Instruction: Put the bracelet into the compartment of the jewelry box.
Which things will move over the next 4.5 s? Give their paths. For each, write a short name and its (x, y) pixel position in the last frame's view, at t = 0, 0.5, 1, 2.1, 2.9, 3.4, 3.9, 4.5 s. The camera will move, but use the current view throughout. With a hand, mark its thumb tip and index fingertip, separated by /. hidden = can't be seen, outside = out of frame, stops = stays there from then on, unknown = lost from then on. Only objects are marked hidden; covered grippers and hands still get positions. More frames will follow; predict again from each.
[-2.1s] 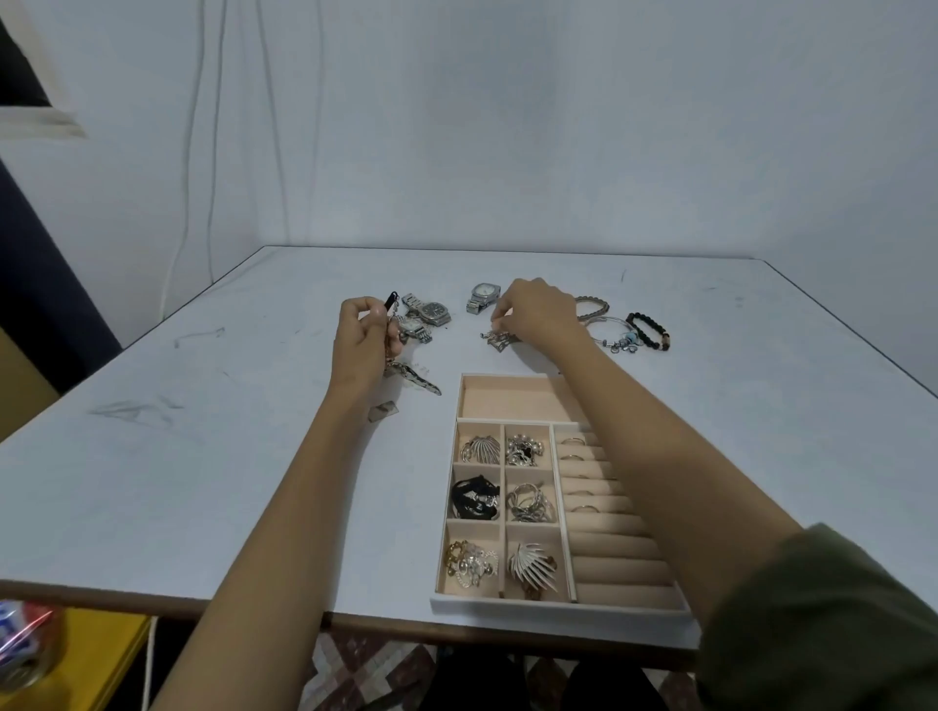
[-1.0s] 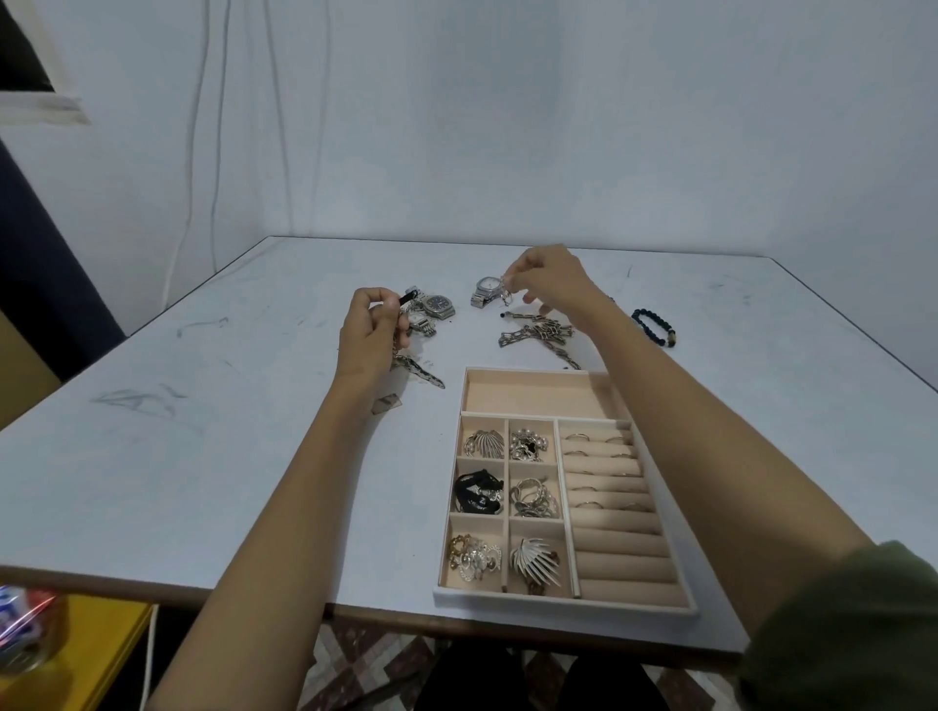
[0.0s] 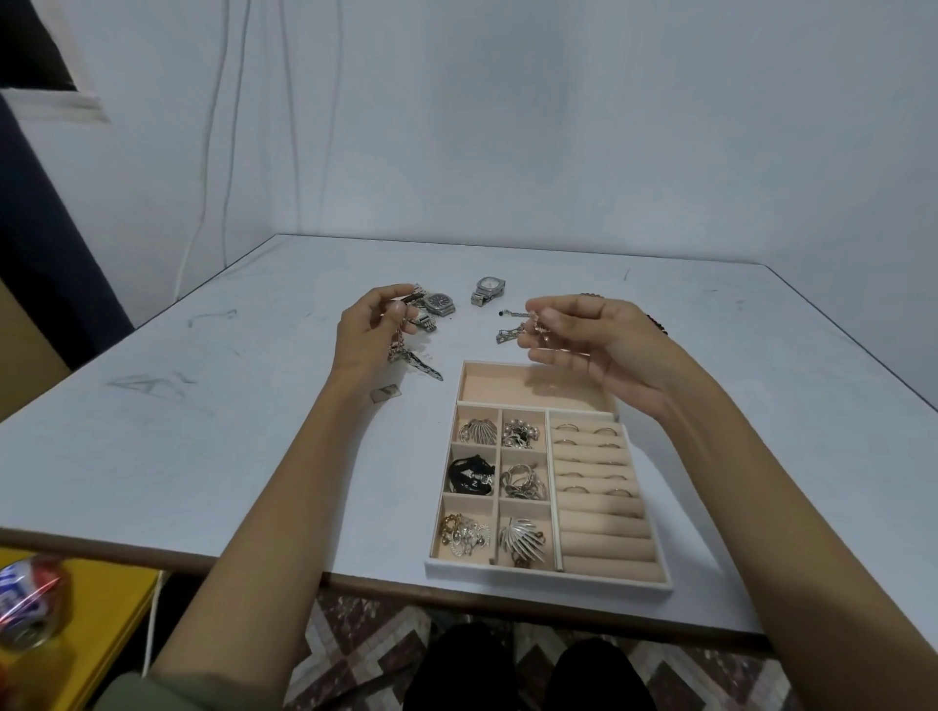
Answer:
chain bracelet with black plate: (406, 314) (408, 314) (418, 293) (479, 402) (468, 423) (472, 457) (463, 526) (463, 530)
small gold jewelry piece: (536, 324) (545, 347) (548, 350) (545, 364) (543, 371) (541, 376) (540, 375) (534, 386)
left hand: (395, 308)/(410, 291) (399, 311)/(412, 294) (419, 292)/(419, 268) (480, 401)/(507, 378) (470, 423)/(498, 396) (473, 467)/(483, 453) (475, 505)/(462, 517) (465, 439)/(466, 422)
right hand: (545, 320)/(527, 311) (552, 338)/(537, 327) (555, 343)/(543, 334) (545, 358)/(536, 348) (540, 368)/(534, 357) (542, 371)/(534, 361) (541, 374)/(533, 362) (537, 383)/(528, 367)

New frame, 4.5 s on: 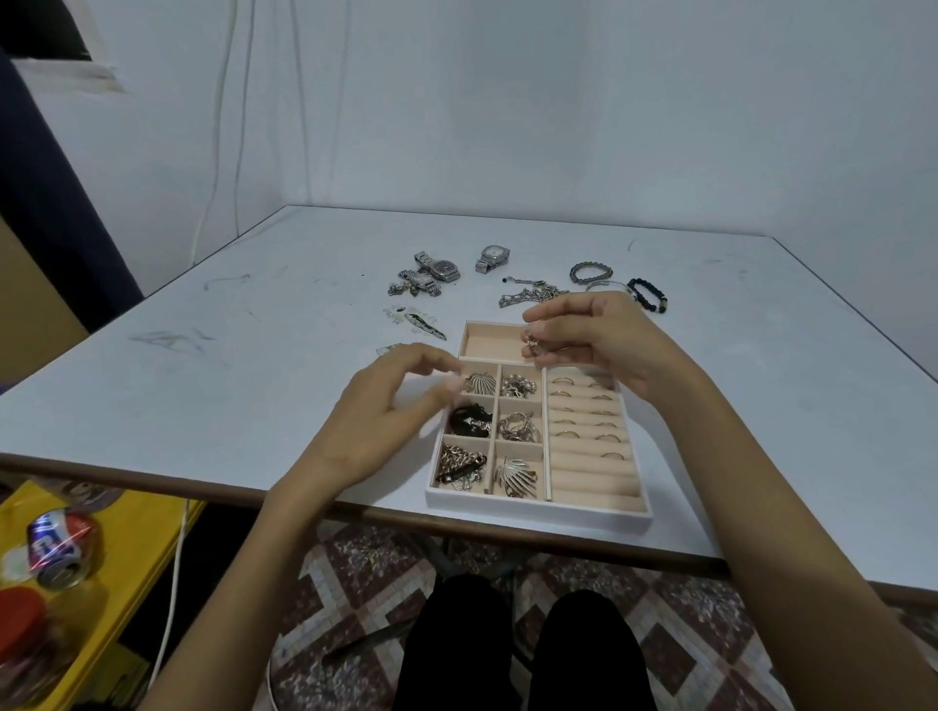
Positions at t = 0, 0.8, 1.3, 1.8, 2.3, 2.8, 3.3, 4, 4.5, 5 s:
small gold jewelry piece: (532, 343) (515, 447) (519, 472) (517, 470) (516, 478) stops
tiny stud earring: (504, 280) (504, 280) (504, 280) (504, 280) (504, 280) (504, 280) (504, 280) (504, 276) (486, 266) (462, 278)
left hand: (462, 383)/(465, 371) (435, 372)/(431, 338) (436, 372)/(432, 338) (437, 372)/(432, 339) (436, 372)/(432, 338) (445, 371)/(436, 345) (470, 282)/(478, 277) (500, 274)/(500, 277) (468, 274)/(482, 270) (447, 290)/(462, 279)
right hand: (533, 337)/(526, 323) (519, 446)/(507, 429) (529, 457)/(510, 464) (530, 457)/(509, 452) (504, 437)/(500, 427) (574, 295)/(564, 288) (587, 312)/(576, 304) (631, 295)/(618, 283) (667, 306)/(648, 283) (670, 301)/(662, 304)

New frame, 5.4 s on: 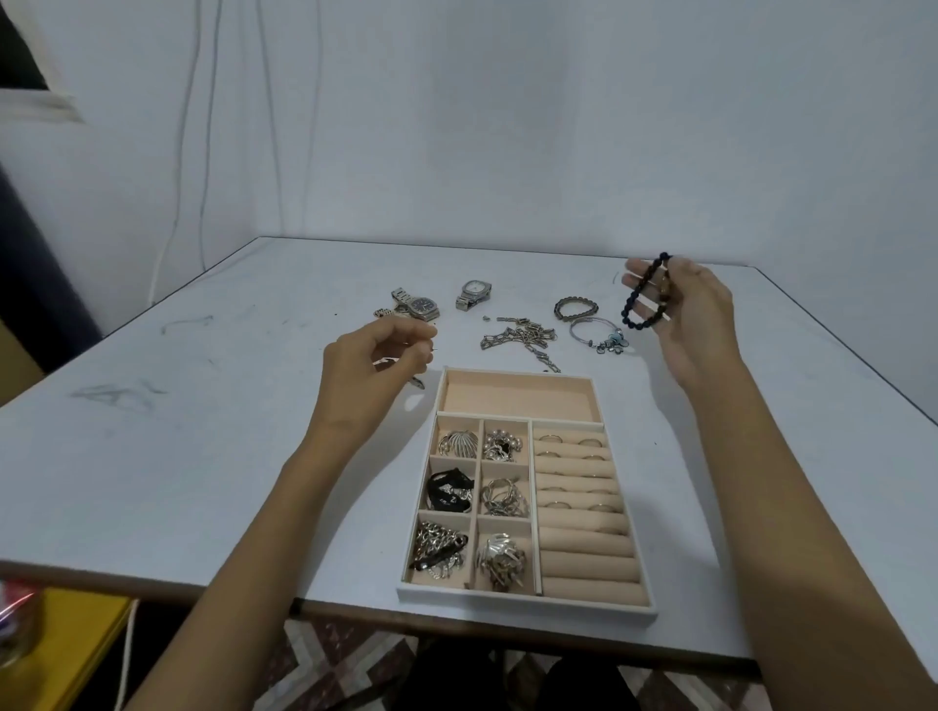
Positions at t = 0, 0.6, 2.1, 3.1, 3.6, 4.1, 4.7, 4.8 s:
black beaded bracelet: (646, 290) (598, 318) (513, 400) (506, 424) (493, 435) (499, 446) (503, 434) (504, 434)
tiny stud earring: (432, 337) (457, 391) hidden hidden hidden hidden hidden hidden
left hand: (421, 348)/(431, 335) (452, 396)/(454, 385) (420, 432)/(423, 395) stops
right hand: (669, 264)/(664, 264) (588, 268)/(583, 278) (498, 355)/(478, 343) (508, 397)/(503, 383) (507, 427)/(501, 409) (522, 413)/(490, 420) (497, 417)/(495, 404) (499, 415)/(492, 407)

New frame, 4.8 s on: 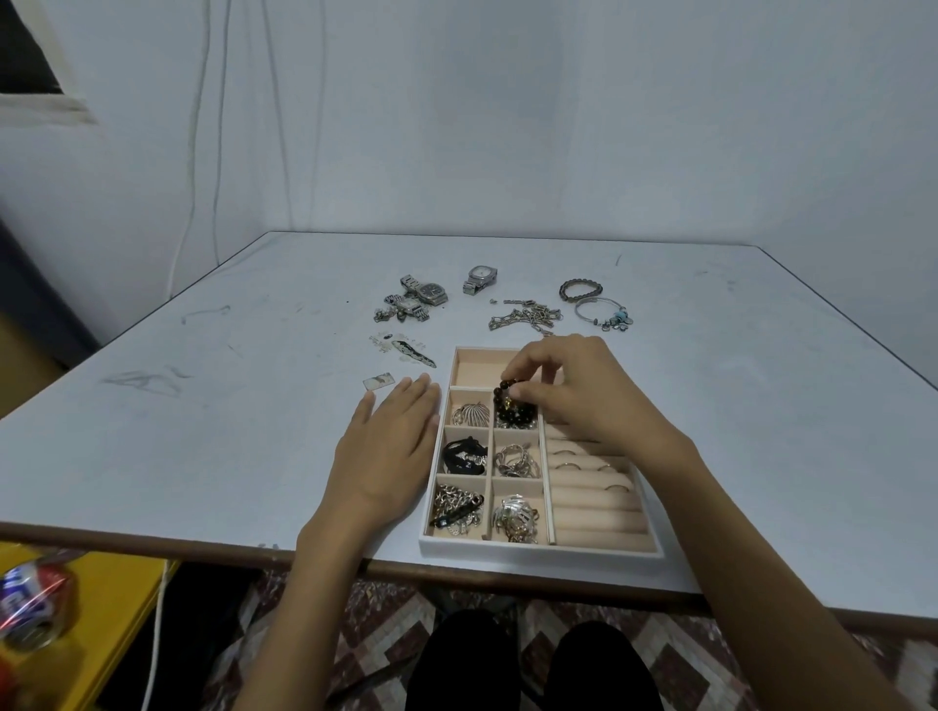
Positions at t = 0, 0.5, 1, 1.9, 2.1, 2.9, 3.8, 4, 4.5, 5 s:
silver bangle with blue charms: (602, 312) (602, 312) (602, 312) (602, 312) (602, 312) (602, 312) hidden hidden (586, 307) (588, 283)
tiny stud earring: (492, 302) (492, 302) (492, 302) (492, 302) (492, 302) (489, 298) (459, 315) (425, 309) (430, 320) (439, 311)
left hand: (432, 407)/(438, 369) (432, 407)/(439, 368) (433, 407)/(439, 369) (444, 330)/(461, 325) (457, 303)/(478, 291) (480, 304)/(482, 308) (454, 320)/(454, 321) (418, 313)/(418, 313) (426, 324)/(426, 324) (429, 315)/(434, 316)
right hand: (509, 387)/(503, 379) (512, 393)/(507, 390) (502, 400)/(497, 401) (542, 308)/(532, 307) (520, 301)/(517, 302) (546, 301)/(532, 306) (550, 351)/(547, 346) (571, 311)/(553, 303) (597, 323)/(590, 321) (604, 279)/(598, 279)

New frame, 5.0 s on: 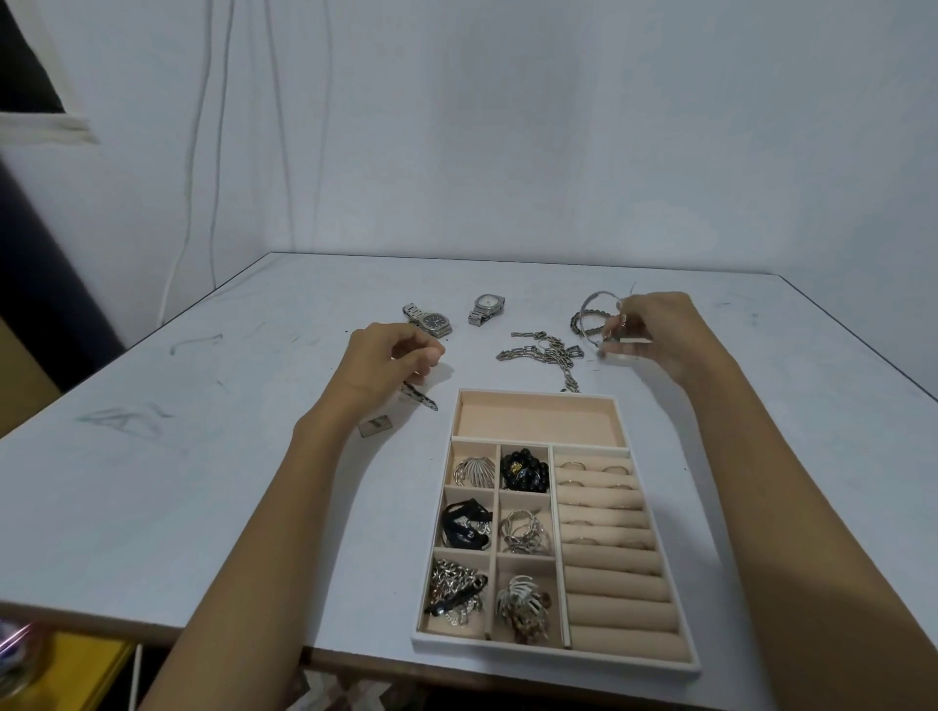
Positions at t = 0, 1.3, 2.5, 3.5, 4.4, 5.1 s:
silver bangle with blue charms: (604, 321) (580, 388) (580, 418) (567, 425) stops
tiny stud earring: (441, 352) (474, 423) hidden hidden hidden hidden
left hand: (431, 352)/(437, 353) (478, 428)/(473, 420) (460, 405)/(468, 403) (461, 410)/(469, 407) (368, 365)/(392, 354) (375, 340)/(376, 338)
right hand: (620, 316)/(614, 315) (554, 388)/(559, 349) (561, 419)/(544, 391) (582, 437)/(564, 409) (593, 432)/(584, 417) (579, 372)/(578, 371)

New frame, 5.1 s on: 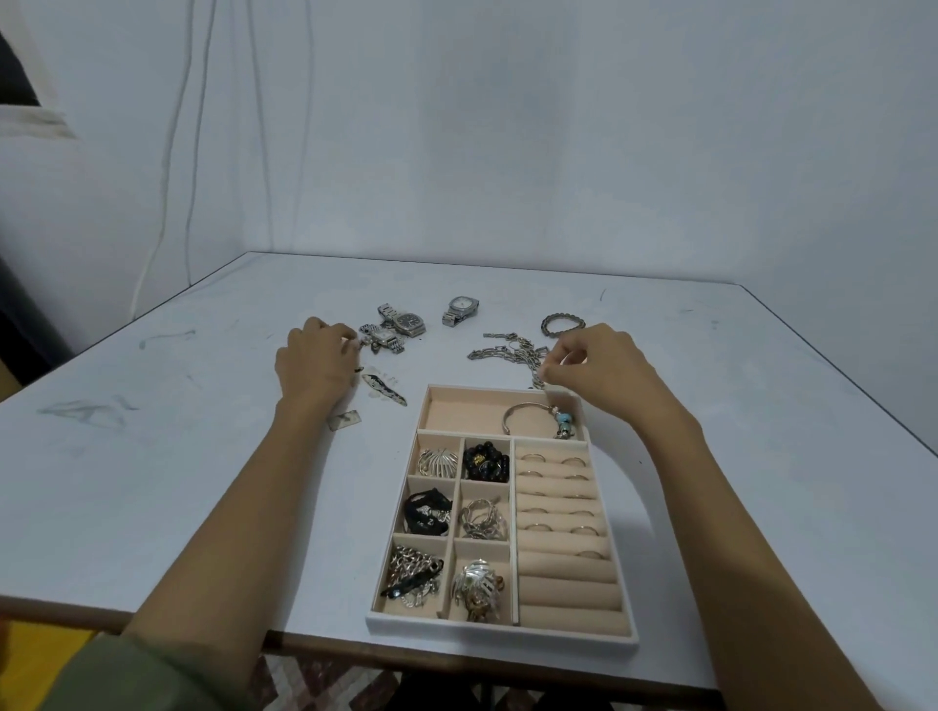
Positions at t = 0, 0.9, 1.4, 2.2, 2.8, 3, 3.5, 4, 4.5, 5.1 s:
thin silver link bracelet: (361, 342) (355, 310) (340, 309) (342, 310) (346, 310) (348, 304) (348, 299) (372, 232) (413, 307) (437, 395)
bunch of silver chains: (513, 352) (513, 352) (506, 350) (538, 272) (550, 278) (555, 283) (568, 304) (563, 325) (563, 340) (567, 346)
left hand: (349, 337)/(350, 336) (344, 294)/(347, 293) (336, 282)/(338, 285) (339, 284)/(342, 287) (347, 284)/(348, 289) (348, 277)/(349, 283) (351, 252)/(353, 256) (384, 156)/(387, 166) (421, 237)/(426, 242) (444, 344)/(447, 345)
right hand: (543, 369)/(542, 369) (555, 350)/(546, 346) (520, 363)/(539, 355) (547, 247)/(547, 258) (563, 232)/(571, 276) (559, 253)/(571, 279) (551, 248)/(563, 282) (531, 268)/(564, 302) (531, 287)/(562, 314) (529, 292)/(560, 319)

